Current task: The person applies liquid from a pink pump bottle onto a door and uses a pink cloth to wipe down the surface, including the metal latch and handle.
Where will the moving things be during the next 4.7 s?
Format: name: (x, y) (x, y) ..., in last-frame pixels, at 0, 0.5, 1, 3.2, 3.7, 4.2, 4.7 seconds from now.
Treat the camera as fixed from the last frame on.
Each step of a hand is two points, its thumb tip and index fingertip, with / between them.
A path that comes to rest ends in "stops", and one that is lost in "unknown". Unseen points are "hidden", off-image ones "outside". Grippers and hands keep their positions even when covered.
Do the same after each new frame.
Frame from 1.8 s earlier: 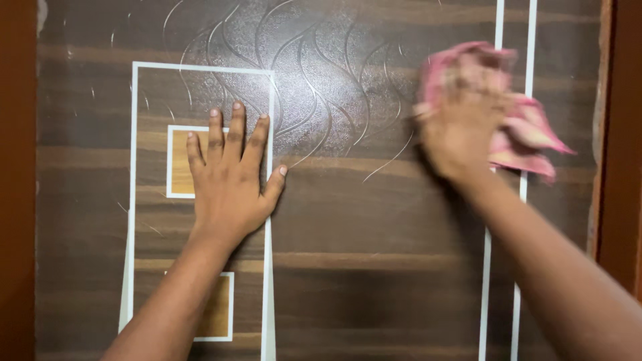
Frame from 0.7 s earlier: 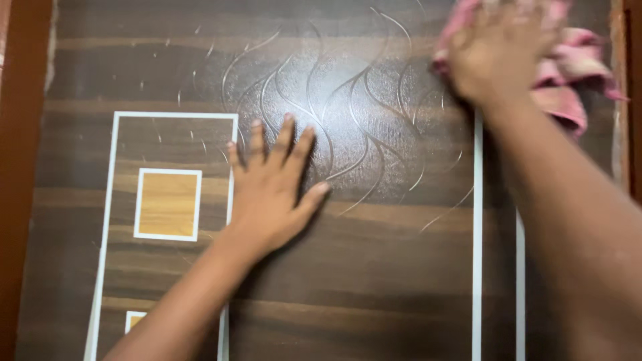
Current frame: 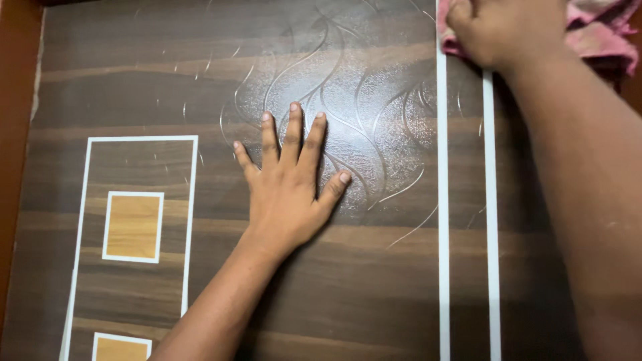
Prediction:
pink cloth: (534, 51) (559, 44) (566, 241) hidden hidden (214, 42) (135, 33)
left hand: (349, 173)/(321, 115) (340, 169)/(315, 114) (341, 178)/(322, 124) (275, 116)/(241, 64) (209, 137)/(198, 82) (47, 148)/(33, 96) (13, 139)/outside

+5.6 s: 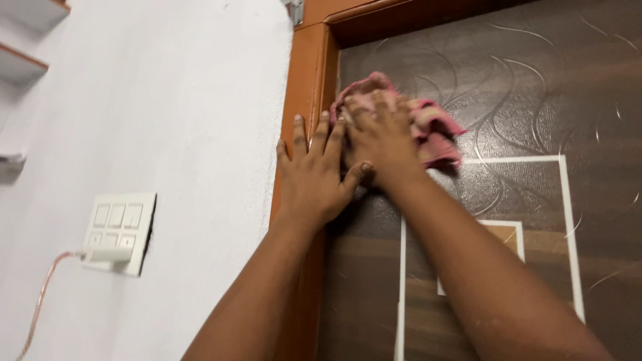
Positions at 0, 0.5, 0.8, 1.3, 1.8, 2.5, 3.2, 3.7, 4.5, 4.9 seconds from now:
pink cloth: (399, 120) (637, 60) outside (460, 96) (407, 145) outside (622, 68) (429, 109) (437, 187) (632, 133)
left hand: (368, 164)/(337, 120) (342, 165)/(326, 117) (347, 160)/(328, 116) (346, 162)/(333, 119) (364, 160)/(336, 122) (352, 172)/(336, 129) (359, 177)/(340, 133) (353, 172)/(340, 129) (350, 176)/(336, 137) (317, 193)/(327, 151)
right hand: (350, 150)/(348, 112) (546, 74)/(567, 26) outside (392, 96)/(405, 71) (351, 172)/(344, 130) outside (540, 55)/(555, 32) (366, 116)/(376, 91) (376, 218)/(368, 180) (536, 147)/(548, 97)

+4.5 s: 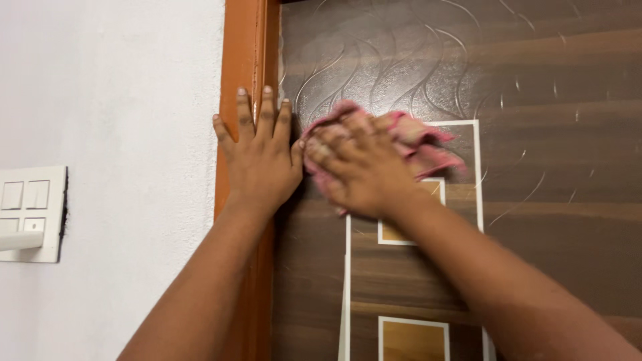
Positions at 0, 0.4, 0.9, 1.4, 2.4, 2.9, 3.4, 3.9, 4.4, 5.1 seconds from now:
pink cloth: (379, 148) (527, 97) (465, 130) (339, 211) (594, 141) (434, 273) (503, 295) (426, 234) (336, 331) outside
left hand: (299, 141)/(282, 100) (267, 159)/(274, 115) (265, 166)/(267, 121) (279, 164)/(271, 127) (253, 231)/(259, 193) (256, 273)/(264, 235) (259, 272)/(241, 236) (259, 277)/(239, 238) (262, 284)/(253, 242) (303, 296)/(299, 252)
right hand: (325, 180)/(316, 144) (459, 109)/(469, 64) (398, 133)/(413, 95) (282, 237)/(283, 195) (526, 159)/(533, 127) (377, 295)/(375, 251) (446, 327)/(428, 283) (361, 238)/(374, 199) (269, 355)/(272, 316) outside

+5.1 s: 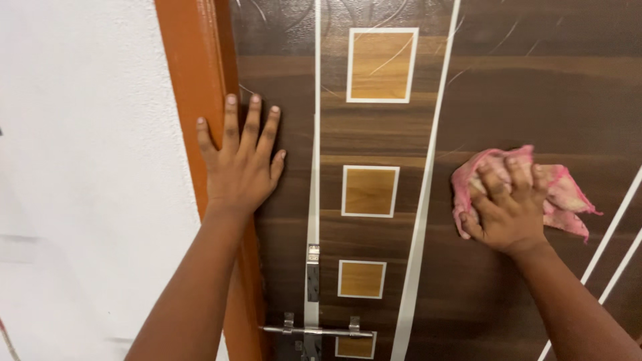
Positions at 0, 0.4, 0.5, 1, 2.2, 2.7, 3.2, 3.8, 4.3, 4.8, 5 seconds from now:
pink cloth: (520, 191) (416, 229) (389, 232) (580, 183) outside (515, 214) (585, 239) outside (578, 118) outside outside
left hand: (281, 149)/(273, 110) (280, 149)/(270, 111) (278, 149)/(269, 111) (283, 147)/(267, 108) (323, 152)/(293, 119) (320, 152)/(292, 120) (336, 169)/(313, 134) (438, 139)/(417, 95) (436, 141)/(419, 98) stops
right hand: (460, 210)/(468, 186) (369, 236)/(371, 209) (350, 252)/(342, 226) (516, 189)/(531, 161) (599, 136)/(633, 101) (467, 216)/(474, 190) (525, 260)/(521, 229) (588, 149)/(625, 122) (515, 148)/(523, 102) outside (574, 71)/(613, 25)

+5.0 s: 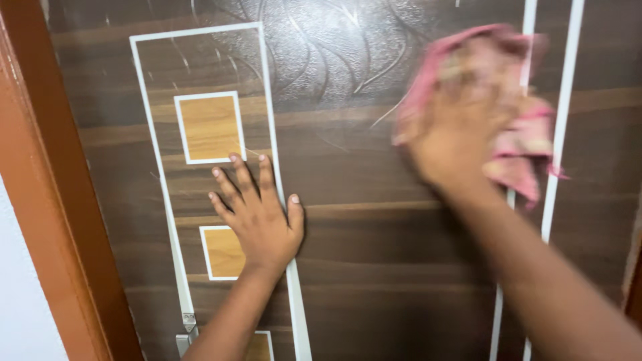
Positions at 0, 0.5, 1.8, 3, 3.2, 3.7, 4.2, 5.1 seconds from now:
pink cloth: (481, 105) (367, 73) outside (483, 42) (439, 33) outside (639, 67) outside
left hand: (294, 197)/(263, 158) (294, 203)/(267, 162) (357, 106)/(325, 42) (362, 102)/(331, 40) (360, 102)/(331, 41) (349, 105)/(331, 51) (346, 107)/(329, 55) (575, 100)/(585, 27)
right hand: (414, 117)/(442, 73) (311, 119)/(307, 71) (316, 3)/outside (406, 73)/(422, 15) (372, 82)/(372, 26) outside (566, 69)/(617, 11) outside

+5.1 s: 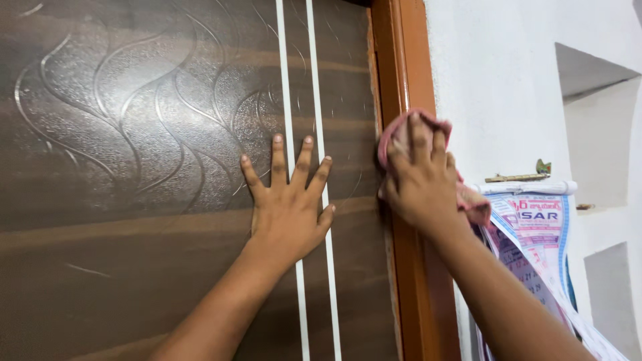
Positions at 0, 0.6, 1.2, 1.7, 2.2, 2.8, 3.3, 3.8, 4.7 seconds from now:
pink cloth: (429, 165) (430, 52) (424, 67) (426, 170) (429, 272) (422, 97) (437, 83) (450, 70) (427, 176)
left hand: (332, 208)/(326, 156) (341, 177)/(337, 128) (342, 174)/(336, 128) (344, 218)/(339, 169) (345, 238)/(341, 190) (349, 188)/(341, 187) (354, 192)/(342, 181) (353, 182)/(346, 157) (357, 197)/(353, 156)
right hand: (388, 175)/(390, 138) (375, 51)/(384, 30) (384, 67)/(388, 43) (388, 174)/(391, 142) (393, 269)/(395, 241) (383, 117)/(382, 85) unknown

